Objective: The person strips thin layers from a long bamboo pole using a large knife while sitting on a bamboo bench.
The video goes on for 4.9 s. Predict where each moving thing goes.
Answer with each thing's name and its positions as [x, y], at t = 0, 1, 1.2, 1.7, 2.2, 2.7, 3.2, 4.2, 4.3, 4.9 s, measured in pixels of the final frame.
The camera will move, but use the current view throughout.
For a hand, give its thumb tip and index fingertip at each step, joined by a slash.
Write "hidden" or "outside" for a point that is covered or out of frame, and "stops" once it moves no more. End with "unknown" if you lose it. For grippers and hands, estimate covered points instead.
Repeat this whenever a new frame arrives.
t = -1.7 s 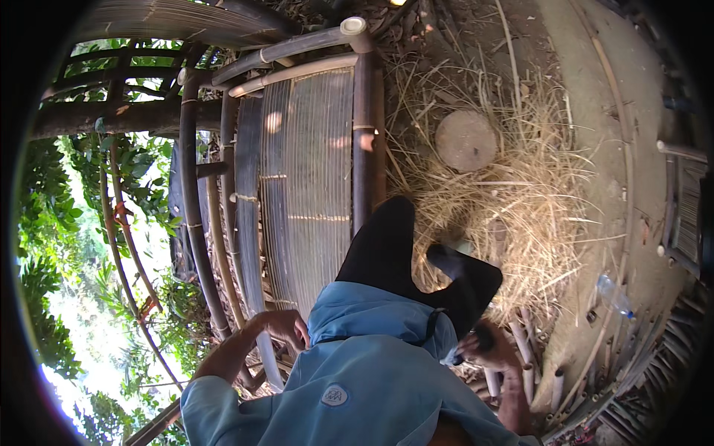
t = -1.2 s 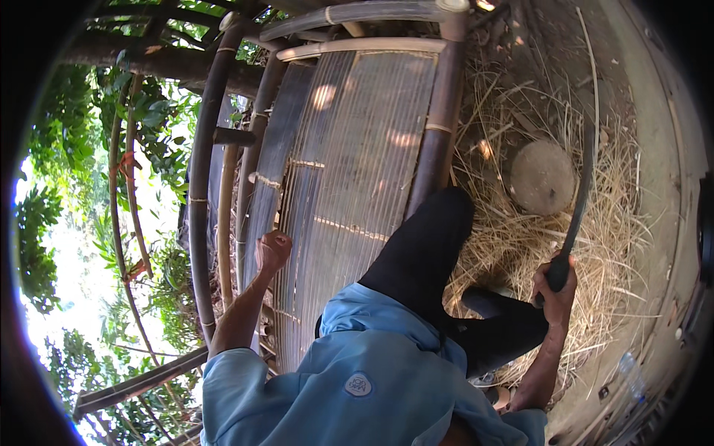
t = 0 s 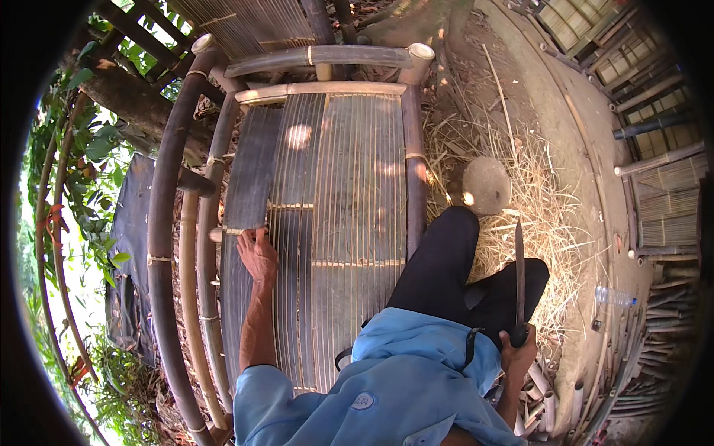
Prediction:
large knife with black handle: [520, 284] [518, 272] [517, 251] [492, 195] [498, 150] [489, 176] [488, 174] [521, 203] [522, 211] [502, 205]
long bamboo strip: [268, 229] [242, 248] [240, 248] [225, 253] [228, 203] [375, 197] [394, 198] [548, 198] [546, 197] [536, 198]
left hand: [262, 236]/[264, 230] [242, 268]/[234, 263] [239, 277]/[229, 269] [227, 284]/[215, 268] [228, 210]/[225, 194] [402, 214]/[415, 193] [230, 141]/[246, 146] [614, 196]/[584, 191] [612, 196]/[582, 192] [614, 208]/[577, 203]
right hand: [501, 335]/[522, 327] [499, 312]/[510, 308] [504, 275]/[512, 272] [492, 238]/[499, 232] [490, 216]/[504, 205] [500, 237]/[519, 217] [502, 222]/[522, 206] [510, 248]/[523, 237] [513, 248]/[527, 238] [491, 242]/[501, 243]

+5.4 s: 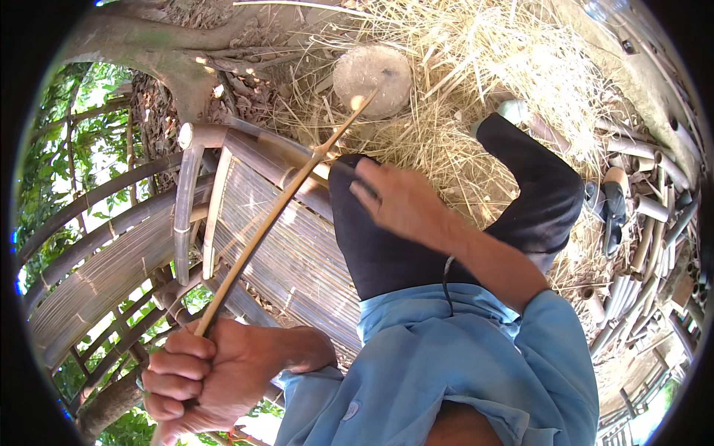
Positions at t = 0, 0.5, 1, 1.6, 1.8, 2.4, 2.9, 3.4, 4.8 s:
large knife with black handle: [312, 159] [292, 196] [370, 103] [391, 96] [372, 119] [301, 302] [337, 187] [334, 154] [295, 248]
long bamboo strip: [251, 248] [260, 221] [276, 172] [279, 207] [276, 236] [296, 276] [298, 257] [299, 236] [276, 281]
left hand: [167, 440]/[180, 404] [146, 423]/[166, 395] [102, 392]/[113, 356] [135, 438]/[137, 411] outside/[217, 436] outside/[274, 425] outside/[264, 425] outside/[246, 425] outside/[256, 418]
right hand: [356, 201]/[356, 185] [356, 197]/[360, 188] [391, 131]/[392, 122] [415, 123]/[420, 114] [411, 156]/[418, 142] [384, 263]/[380, 243] [383, 201]/[390, 192] [385, 181]/[390, 173] [375, 260]/[374, 242]

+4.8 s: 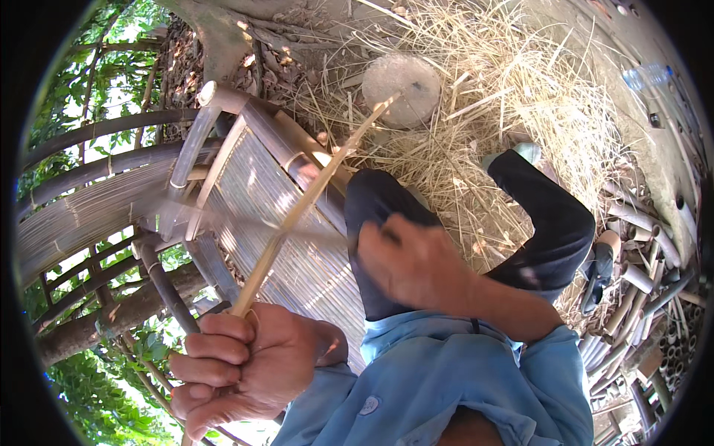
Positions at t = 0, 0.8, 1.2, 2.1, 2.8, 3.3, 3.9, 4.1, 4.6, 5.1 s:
large knife with black handle: [290, 231] [317, 172] [425, 118] [279, 260] [291, 235] [376, 132] [345, 161] [333, 178] [332, 165] [425, 121]
long bamboo strip: [268, 259] [282, 208] [285, 189] [279, 241] [281, 237] [291, 198] [292, 222] [297, 218] [294, 205] [284, 183]
left hand: [194, 445]/[214, 393] [155, 403]/[184, 379] [124, 372]/[142, 359] outside/[191, 389] outside/[185, 392] [156, 425]/[168, 379] [187, 429]/[204, 402] [184, 419]/[202, 404] [163, 433]/[187, 394] [88, 371]/[117, 348]
right hand: [366, 263]/[369, 245] [388, 180]/[396, 175] [445, 149]/[446, 138] [372, 271]/[374, 253] [377, 224]/[381, 212] [418, 162]/[417, 150] [386, 184]/[393, 174] [383, 192]/[384, 179] [401, 174]/[400, 166] [447, 147]/[449, 131]

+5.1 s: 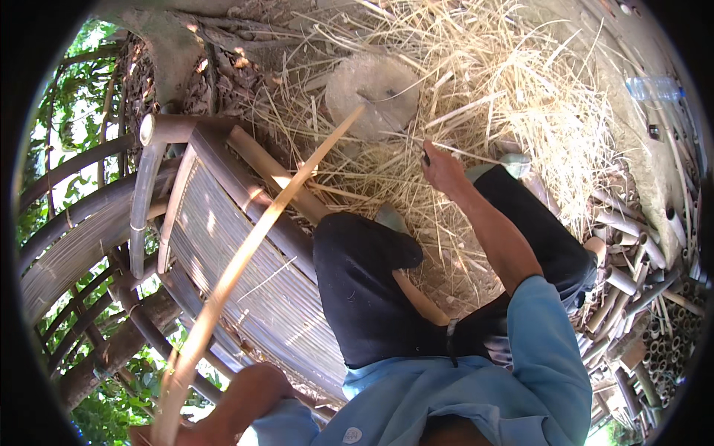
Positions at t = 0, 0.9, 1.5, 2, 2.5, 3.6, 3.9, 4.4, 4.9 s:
large knife with black handle: [399, 129] [621, 109] [424, 247] [464, 204] [633, 38] [462, 139] [376, 309] [536, 69] [356, 332]
long bamboo strip: [234, 270] [101, 293] [365, 337] [377, 304] [396, 280] [357, 320] [353, 328] [389, 306] [343, 331]
right hand: [426, 160]/[427, 140] [579, 210]/[567, 209] [432, 342]/[484, 284] [453, 292]/[495, 246] [640, 87]/[615, 106] [497, 231]/[511, 206] [398, 333]/[428, 290] [552, 128]/[559, 140] [387, 347]/[415, 304]

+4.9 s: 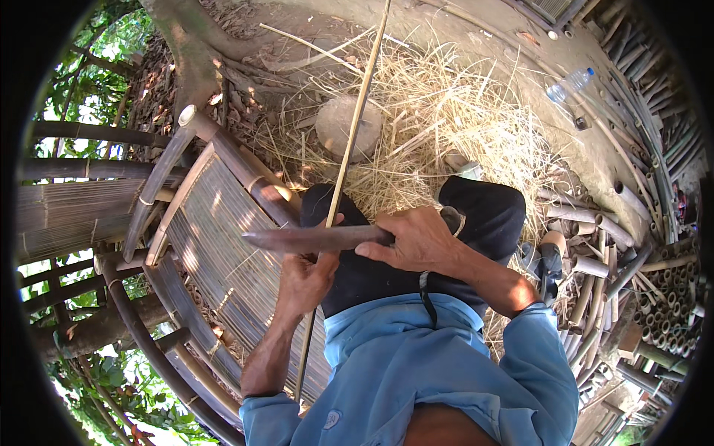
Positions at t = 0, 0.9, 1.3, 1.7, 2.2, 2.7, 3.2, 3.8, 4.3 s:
large knife with black handle: [340, 237] [461, 89] [443, 110] [410, 125] [352, 200] [338, 211] [265, 332] [291, 252] [307, 230]
long bamboo strip: [331, 221] [364, 218] [324, 222] [295, 209] [255, 247] [247, 304] [269, 305] [272, 298] [273, 276]
left hand: [335, 245]/[339, 223] [320, 332]/[329, 319] [237, 320]/[245, 315] [234, 269]/[263, 252] [90, 396]/[114, 401] outside outside/[233, 437] outside/[238, 443] outside/[228, 444]
right hand: [366, 237]/[385, 220] [468, 94]/[476, 120] [437, 92]/[422, 110] [393, 117]/[381, 133] [378, 225]/[376, 210] [369, 239]/[362, 222] [335, 315]/[341, 310] [344, 282]/[348, 279] [348, 245]/[351, 239]

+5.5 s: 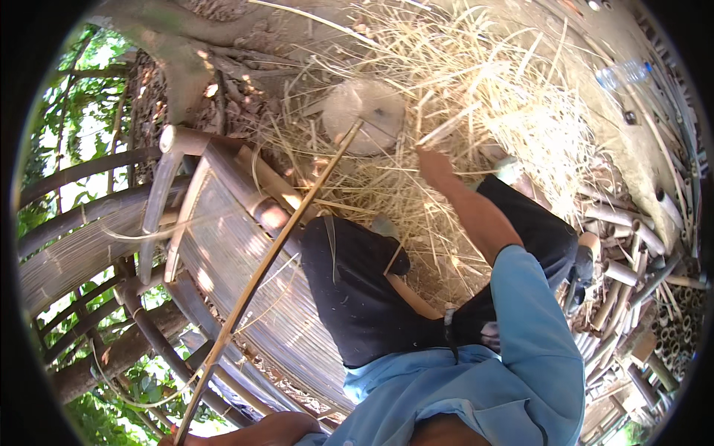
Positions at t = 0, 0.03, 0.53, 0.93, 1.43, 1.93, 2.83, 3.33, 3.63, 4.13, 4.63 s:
large knife with black handle: [390, 135] [399, 130] [355, 207] [280, 426] [292, 338] [320, 278] [358, 169] [318, 358] [329, 301] [356, 175] [344, 215]
long bamboo strip: [259, 277] [260, 276] [264, 374] [293, 395] [293, 395] [300, 382] [293, 365] [300, 405] [297, 397] [309, 336] [297, 379]
right hand: [417, 163]/[415, 156] [428, 157]/[426, 148] [394, 250]/[404, 236] [344, 410]/[343, 405] [359, 358]/[361, 356] [370, 300]/[373, 294] [389, 202]/[396, 193] [358, 367]/[362, 363] [370, 319]/[372, 313] [389, 197]/[391, 192] [380, 238]/[381, 225]

